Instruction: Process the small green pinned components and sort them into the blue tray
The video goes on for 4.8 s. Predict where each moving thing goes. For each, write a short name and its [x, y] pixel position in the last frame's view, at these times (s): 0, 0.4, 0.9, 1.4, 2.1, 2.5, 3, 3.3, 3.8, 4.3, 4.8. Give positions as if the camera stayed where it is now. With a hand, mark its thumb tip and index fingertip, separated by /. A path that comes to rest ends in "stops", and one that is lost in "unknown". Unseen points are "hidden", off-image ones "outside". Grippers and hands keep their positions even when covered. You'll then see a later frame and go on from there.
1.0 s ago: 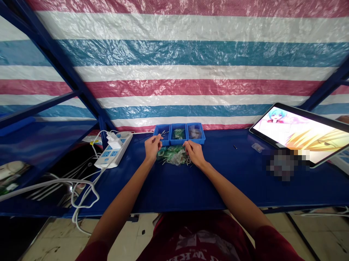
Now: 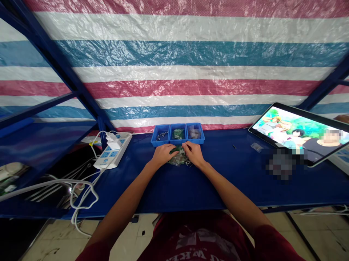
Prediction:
left hand: [178, 152]/[176, 149] [174, 150]/[176, 150] [172, 144]/[174, 145] [174, 142]/[173, 142] [179, 146]/[176, 149] [177, 144]/[175, 138] [176, 145]/[175, 145] [179, 147]/[177, 147] [175, 142]/[174, 137] [175, 144]/[173, 145] [179, 146]/[177, 149]
right hand: [183, 144]/[182, 150] [183, 143]/[182, 149] [184, 143]/[182, 148] [181, 145]/[180, 147] [183, 144]/[181, 147] [183, 146]/[178, 142] [181, 146]/[180, 142] [182, 145]/[181, 140] [183, 145]/[179, 145] [185, 143]/[180, 138] [183, 145]/[182, 146]

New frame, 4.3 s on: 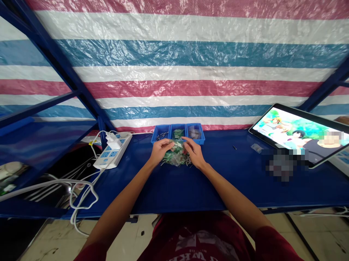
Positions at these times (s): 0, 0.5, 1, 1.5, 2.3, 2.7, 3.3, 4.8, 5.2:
left hand: [175, 144]/[173, 145] [179, 147]/[177, 150] [176, 144]/[175, 143] [178, 147]/[174, 152] [178, 147]/[175, 148] [173, 141]/[175, 142] [176, 146]/[176, 141] [173, 148]/[173, 148] [177, 155]/[175, 152]
right hand: [185, 144]/[180, 138] [183, 145]/[182, 147] [185, 147]/[177, 142] [183, 146]/[181, 150] [184, 145]/[181, 144] [183, 146]/[181, 146] [180, 147]/[182, 150] [184, 149]/[183, 146] [181, 152]/[182, 150]

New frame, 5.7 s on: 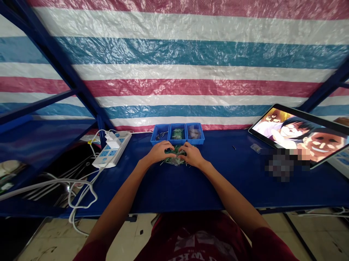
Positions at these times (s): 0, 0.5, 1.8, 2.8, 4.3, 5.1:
left hand: [177, 156]/[175, 152] [177, 147]/[176, 145] stops
right hand: [179, 156]/[178, 152] [181, 144]/[183, 146] [182, 144]/[181, 146] [180, 147]/[178, 148] [179, 148]/[177, 149] [181, 148]/[176, 145]

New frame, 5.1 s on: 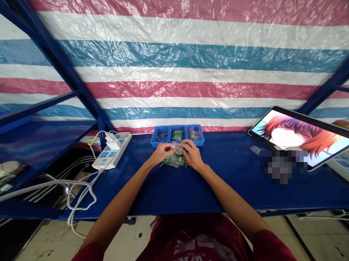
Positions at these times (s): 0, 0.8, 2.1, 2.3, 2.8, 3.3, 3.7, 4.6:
small clear plastic bag: [176, 146] [177, 147] [178, 146] [177, 146] [177, 145] [179, 146] [177, 145] [191, 141]
left hand: [177, 150]/[173, 154] [177, 147]/[173, 154] [176, 146]/[176, 142] [175, 144]/[175, 141] [176, 146]/[174, 142] [178, 148]/[177, 148] [175, 145]/[175, 140] [173, 145]/[173, 147]
right hand: [181, 149]/[176, 146] [182, 149]/[176, 145] [185, 146]/[178, 143] [182, 148]/[178, 145] [184, 146]/[177, 143] [183, 146]/[179, 144] [184, 146]/[178, 141] [189, 141]/[188, 140]

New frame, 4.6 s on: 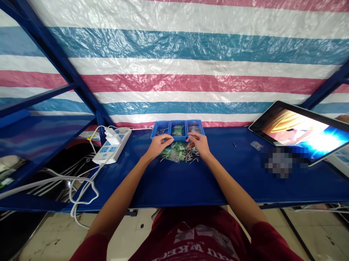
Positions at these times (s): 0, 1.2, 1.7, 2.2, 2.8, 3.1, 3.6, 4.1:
right hand: [189, 136]/[188, 135] [186, 152]/[185, 154] [181, 142]/[182, 143] [181, 141]/[182, 143] [182, 141]/[182, 145] [181, 141]/[181, 145] [181, 142]/[181, 147] [179, 144]/[179, 144]

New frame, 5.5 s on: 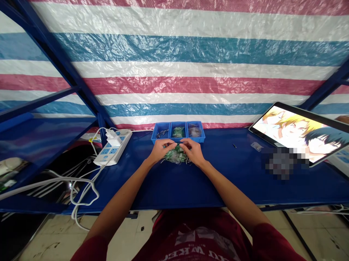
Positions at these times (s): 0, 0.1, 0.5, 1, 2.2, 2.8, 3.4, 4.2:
left hand: [177, 144]/[175, 148] [176, 144]/[174, 149] [177, 144]/[177, 142] [174, 141]/[176, 139] [176, 144]/[176, 144] [175, 141]/[174, 145] [173, 139]/[172, 145] [175, 141]/[176, 141]

